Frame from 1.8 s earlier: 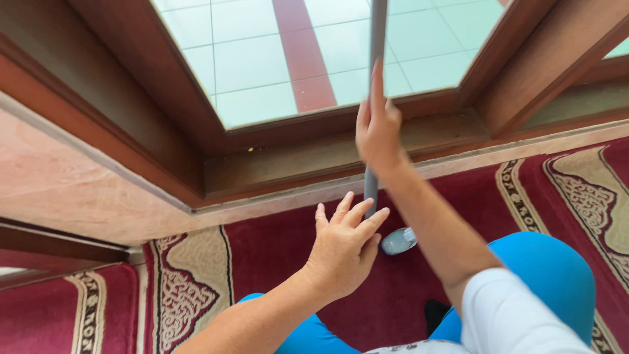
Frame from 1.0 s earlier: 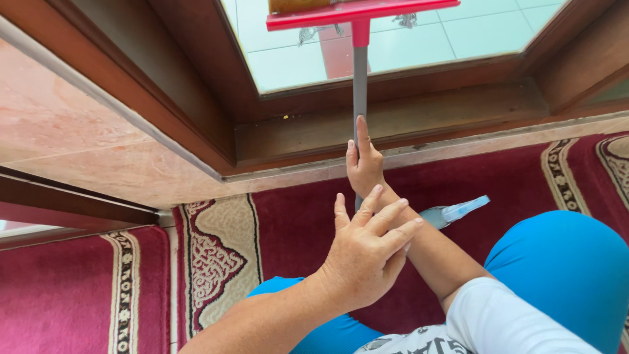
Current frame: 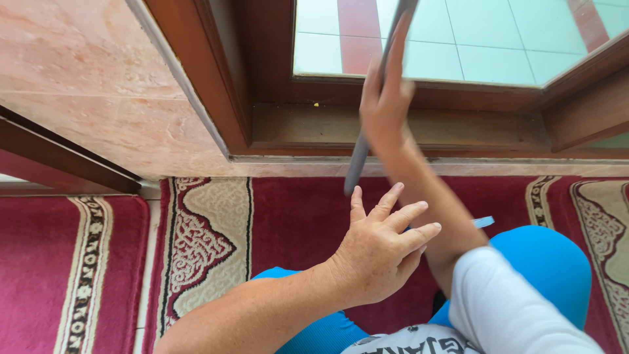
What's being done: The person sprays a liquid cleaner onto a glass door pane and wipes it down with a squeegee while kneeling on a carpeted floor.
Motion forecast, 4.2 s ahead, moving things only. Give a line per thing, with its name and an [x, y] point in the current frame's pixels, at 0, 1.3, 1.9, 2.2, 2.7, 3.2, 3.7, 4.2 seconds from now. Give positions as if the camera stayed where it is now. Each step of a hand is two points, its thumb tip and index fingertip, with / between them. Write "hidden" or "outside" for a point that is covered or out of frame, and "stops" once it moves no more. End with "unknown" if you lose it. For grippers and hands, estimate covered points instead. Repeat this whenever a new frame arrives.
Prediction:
red squeegee with gray handle: [398, 29] [421, 92] [471, 59] [475, 60] [440, 95] [555, 145] [516, 123] [564, 85]
left hand: [418, 249]/[433, 232] [419, 246]/[431, 232] [414, 244]/[429, 226] [411, 244]/[428, 226] [411, 240]/[428, 222] [360, 185]/[372, 147] [344, 185]/[356, 151] [346, 185]/[355, 149]
right hand: [372, 64]/[401, 33] [389, 136]/[419, 111] [438, 88]/[481, 63] [440, 93]/[483, 66] [412, 128]/[449, 108] [574, 31]/[570, 38] [500, 166]/[519, 144] [537, 123]/[568, 102]

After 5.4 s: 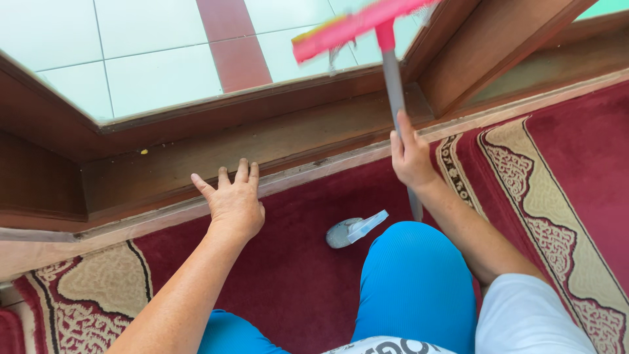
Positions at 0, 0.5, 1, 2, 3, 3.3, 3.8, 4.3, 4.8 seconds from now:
red squeegee with gray handle: [394, 88] [348, 89] [308, 108] [273, 54] [255, 36] [250, 4] [250, 50] [197, 37] [186, 94]
left hand: [256, 208]/[252, 162] [257, 207]/[254, 164] [253, 199]/[254, 154] [256, 193]/[244, 145] [248, 193]/[232, 143] [245, 194]/[229, 144] [245, 194]/[230, 144] [244, 153]/[193, 114] [250, 194]/[211, 174]
right hand: [394, 129]/[402, 104] outside outside outside [253, 104]/[264, 68] [248, 77]/[261, 40] [244, 113]/[254, 79] [200, 65]/outside [297, 263]/[287, 274]

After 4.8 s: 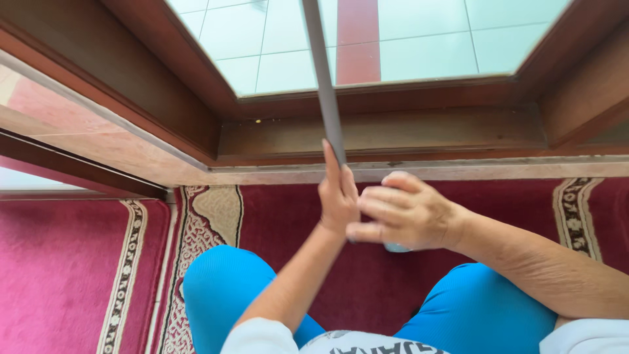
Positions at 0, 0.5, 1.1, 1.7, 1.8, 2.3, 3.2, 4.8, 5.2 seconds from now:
red squeegee with gray handle: [322, 74] [299, 130] [314, 96] [380, 37] [370, 48] [343, 39] [354, 60] [429, 16] outside
clear spray bottle of blue cleaner: [397, 247] [397, 247] [397, 247] [460, 223] [461, 218] outside [470, 39] outside [590, 54]
left hand: [344, 164]/[321, 138] [316, 160]/[291, 136] [337, 192]/[311, 161] [382, 143]/[364, 112] [378, 152]/[358, 124] [357, 140]/[338, 114] [367, 150]/[350, 129] [416, 87]/[408, 52] [336, 57]/[313, 24]
right hand: [361, 218]/[350, 221] [451, 207]/[456, 155] [444, 216]/[463, 199] [419, 210]/[428, 208] [422, 211]/[431, 205] [555, 45]/[584, 6] outside outside outside

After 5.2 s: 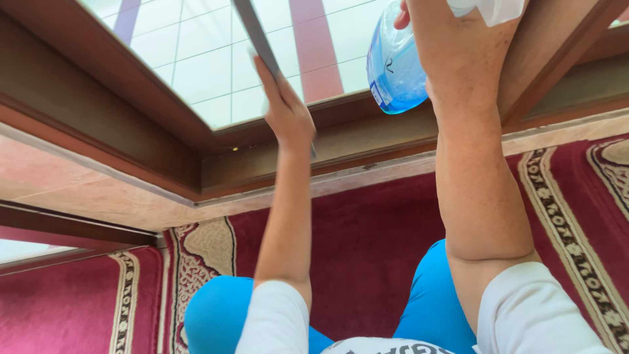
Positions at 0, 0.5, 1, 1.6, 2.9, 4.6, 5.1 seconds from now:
red squeegee with gray handle: [254, 28] [294, 79] [289, 54] [283, 31] [236, 43] [301, 56] [316, 12]
clear spray bottle of blue cleaner: [401, 54] [373, 62] [374, 63] [383, 55] [357, 58] [383, 61] [404, 57]
left hand: [281, 82]/[254, 59] [327, 154]/[305, 137] [323, 135]/[299, 119] [308, 88]/[282, 65] [267, 96]/[242, 74] [333, 120]/[309, 102] [330, 40]/[310, 12]

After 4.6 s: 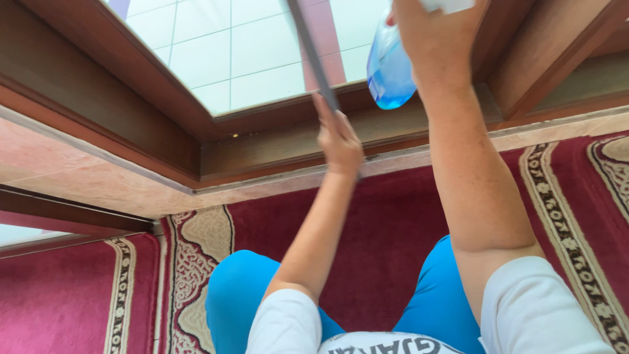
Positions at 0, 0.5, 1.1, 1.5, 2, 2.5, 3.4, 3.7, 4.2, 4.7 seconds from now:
red squeegee with gray handle: [311, 51] [327, 7] [351, 20] [348, 77] [331, 39] [324, 17] [317, 37] [292, 22] [332, 15] [309, 62]
clear spray bottle of blue cleaner: [394, 57] [414, 53] [437, 49] [436, 50] [411, 65] [397, 73] [329, 118] [316, 119] [309, 131] [297, 201]
left hand: [339, 116]/[317, 97] [340, 35]/[322, 7] [359, 60]/[343, 31] [364, 145]/[345, 126] [348, 89]/[324, 66] [334, 38]/[312, 15] [322, 148]/[334, 81] [315, 129]/[327, 91] [319, 169]/[316, 121] [298, 238]/[289, 189]

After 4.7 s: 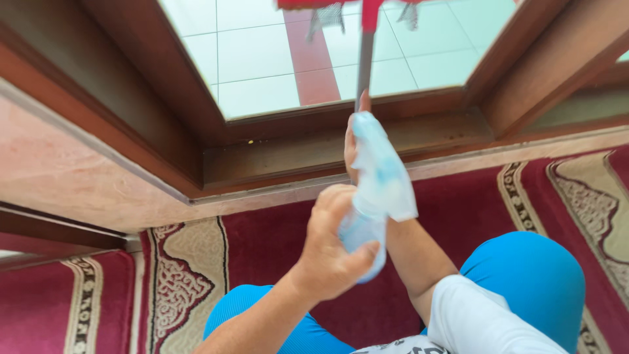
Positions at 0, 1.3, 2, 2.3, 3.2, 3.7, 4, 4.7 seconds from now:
red squeegee with gray handle: [365, 69] [339, 90] [336, 83] [347, 36] [358, 110] [361, 44] [354, 115] [341, 106]
clear spray bottle of blue cleaner: [371, 206] [415, 237] [415, 227] [414, 229] [404, 224] [414, 224] [408, 226] [407, 219]
left hand: [370, 245]/[363, 194] [404, 272]/[398, 230] [404, 262]/[398, 224] [403, 265]/[397, 227] [397, 257]/[394, 220] [406, 257]/[403, 219] [402, 258]/[398, 221] [401, 254]/[399, 217]
right hand: [356, 106]/[372, 78] [330, 121]/[344, 95] [327, 114]/[342, 88] [341, 54]/[360, 22] [357, 17]/outside [348, 81]/[367, 52] [363, 18]/[373, 1] [346, 13]/outside

